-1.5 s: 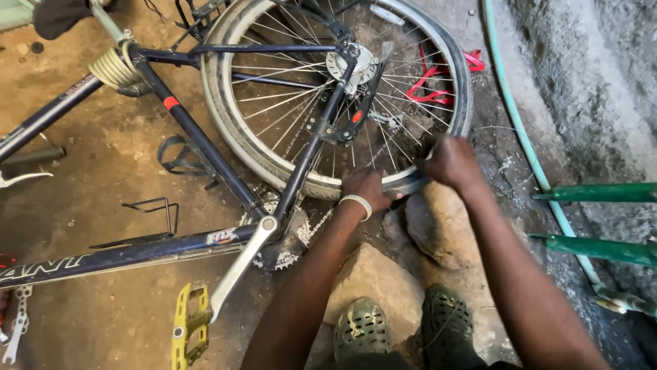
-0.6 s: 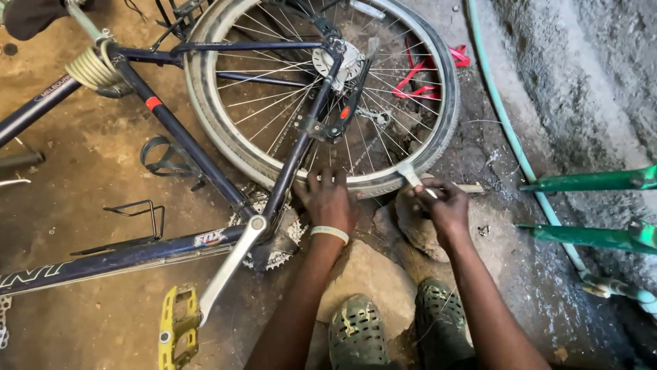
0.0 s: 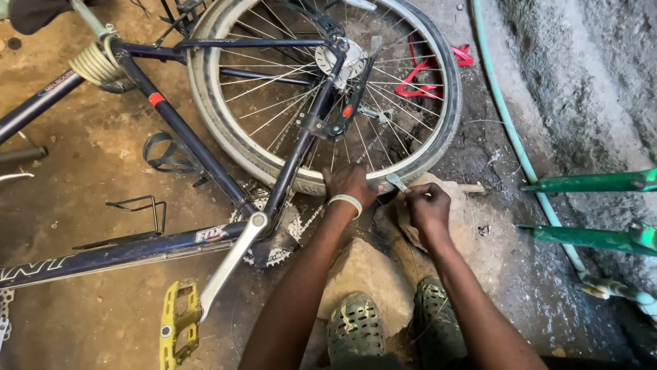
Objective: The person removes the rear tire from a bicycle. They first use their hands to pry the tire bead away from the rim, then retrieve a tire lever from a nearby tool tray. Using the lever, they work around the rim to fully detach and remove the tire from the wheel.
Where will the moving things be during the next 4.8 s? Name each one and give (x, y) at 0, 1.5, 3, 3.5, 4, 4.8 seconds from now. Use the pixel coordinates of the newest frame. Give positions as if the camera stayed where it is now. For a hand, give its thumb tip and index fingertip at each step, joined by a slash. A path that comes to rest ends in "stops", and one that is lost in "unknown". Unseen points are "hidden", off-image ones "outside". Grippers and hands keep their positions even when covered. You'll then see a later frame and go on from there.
metal tire lever: (400, 186) (398, 185) (394, 183) (392, 153) (445, 124) (396, 187)
left hand: (377, 189)/(367, 177) (370, 188)/(361, 168) (370, 185)/(367, 171) (377, 195)/(372, 173) (396, 186)/(385, 170) (372, 189)/(363, 177)
right hand: (411, 192)/(412, 193) (407, 190)/(406, 192) (400, 184)/(399, 188) (383, 143)/(394, 141) (475, 108)/(459, 130) (401, 193)/(400, 193)

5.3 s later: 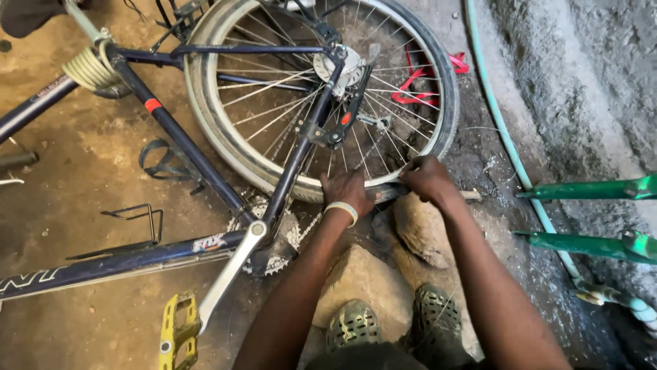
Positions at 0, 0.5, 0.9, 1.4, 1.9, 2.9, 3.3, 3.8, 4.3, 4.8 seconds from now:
metal tire lever: (402, 175) (387, 137) (449, 185) (390, 197) (395, 186) (441, 147) (434, 169) (416, 165) (382, 178) (382, 182)
left hand: (374, 198)/(364, 179) (384, 202)/(374, 179) (387, 187)/(379, 165) (365, 189)/(364, 177) (376, 190)/(372, 178) (359, 182)/(353, 161) (359, 191)/(344, 183) (349, 178)/(337, 181) (365, 180)/(357, 185) (376, 179)/(369, 182)
right hand: (402, 174)/(404, 173) (379, 135)/(388, 150) (455, 176)/(453, 176) (397, 203)/(399, 202) (400, 184)/(403, 185) (431, 142)/(432, 133) (423, 170)/(423, 161) (404, 153)/(408, 162) (378, 178)/(384, 183) (382, 182)/(392, 183)

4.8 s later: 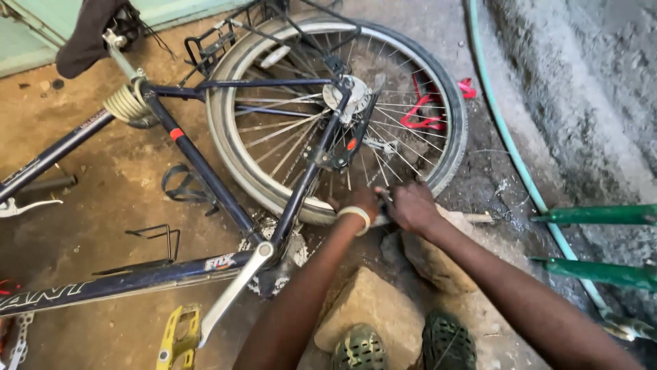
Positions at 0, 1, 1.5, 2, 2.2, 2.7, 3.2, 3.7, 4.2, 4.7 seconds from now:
metal tire lever: (387, 199) (398, 193) (402, 194) (440, 172) (421, 180) (396, 193) hidden hidden hidden hidden
left hand: (379, 196)/(373, 200) (364, 195)/(356, 200) (381, 204)/(379, 205) (368, 201)/(361, 206) (376, 202)/(361, 202) (373, 196)/(359, 193) (382, 198)/(375, 186) (361, 207)/(349, 201) (355, 204)/(349, 194) (346, 218)/(351, 203)
right hand: (386, 199)/(397, 200) (387, 186)/(400, 200) (392, 182)/(396, 194) (429, 164)/(442, 173) (416, 175)/(427, 185) (389, 182)/(398, 199) (392, 186)/(401, 201) (418, 171)/(431, 184) (385, 180)/(386, 175) (424, 165)/(424, 166)

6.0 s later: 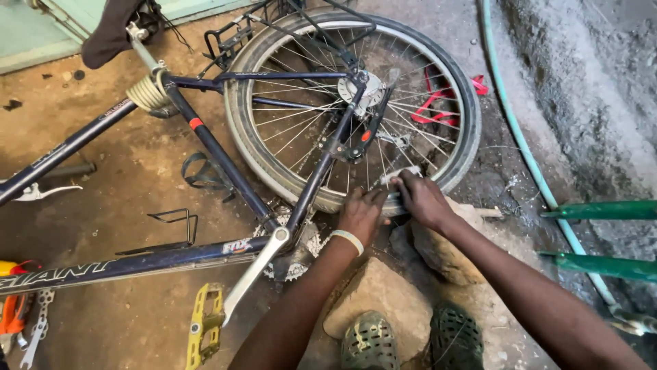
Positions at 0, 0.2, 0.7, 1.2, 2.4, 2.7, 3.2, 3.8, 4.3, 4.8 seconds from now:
left hand: (383, 215)/(385, 191) (378, 208)/(376, 184) (409, 213)/(408, 190) (364, 214)/(356, 193) (393, 213)/(380, 196) (396, 212)/(381, 195) (393, 212)/(377, 199) (393, 213)/(380, 200) (390, 204)/(381, 187) (387, 193)/(381, 186)
right hand: (393, 177)/(397, 185) (412, 165)/(415, 168) (414, 197)/(413, 188) (424, 206)/(424, 180) (406, 218)/(402, 185) (404, 215)/(404, 196) (403, 216)/(401, 198) (392, 217)/(394, 203) (394, 211)/(395, 194) (409, 221)/(401, 199)

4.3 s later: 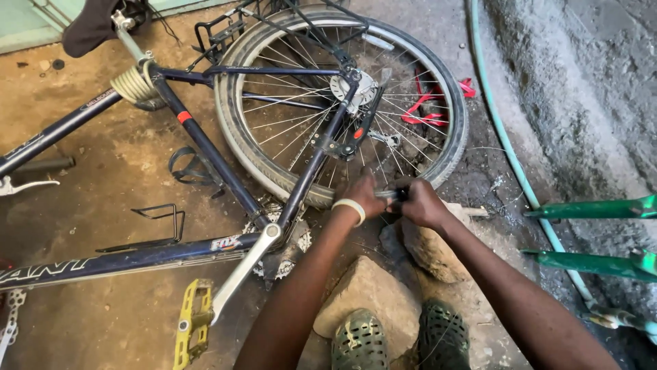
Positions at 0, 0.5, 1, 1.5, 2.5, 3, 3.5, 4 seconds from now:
black rubber inner tube: hidden hidden hidden (393, 188) (435, 155) (405, 177) (391, 173) (426, 141)
left hand: (384, 205)/(375, 188) (380, 194)/(374, 187) (375, 193)/(374, 187) (383, 188)/(386, 176) (427, 152)/(420, 152) (401, 175)/(396, 169) (362, 187)/(360, 182) (398, 160)/(395, 158)
right hand: (388, 211)/(388, 194) (401, 222)/(394, 200) (399, 220)/(400, 201) (407, 193)/(406, 182) (443, 196)/(437, 184) (409, 173)/(411, 171) (416, 147)/(418, 153) (376, 197)/(380, 182)

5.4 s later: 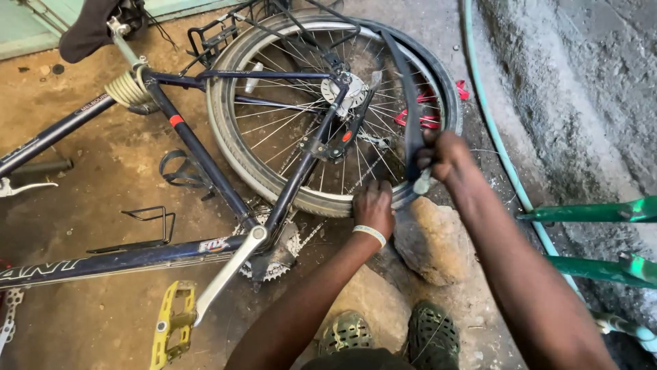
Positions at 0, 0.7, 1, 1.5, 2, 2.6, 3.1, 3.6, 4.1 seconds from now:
metal tire lever: (424, 180) hidden hidden hidden hidden hidden hidden (478, 182) hidden
black rubber inner tube: (412, 103) (455, 123) (449, 117) (431, 98) (445, 106) (437, 120) (460, 91) (443, 77) (441, 78)
left hand: (390, 213)/(386, 188) (352, 213)/(345, 192) (318, 199)/(323, 192) (356, 205)/(345, 196) (370, 211)/(361, 193) (350, 190)/(337, 185) (411, 210)/(408, 185) (362, 214)/(359, 196) (368, 217)/(362, 200)
right hand: (427, 132)/(422, 137) (390, 183)/(406, 175) (372, 180)/(381, 181) (406, 152)/(415, 155) (403, 172)/(409, 176) (459, 100)/(438, 100) (406, 176)/(418, 161) (417, 159)/(448, 157) (413, 161)/(419, 168)

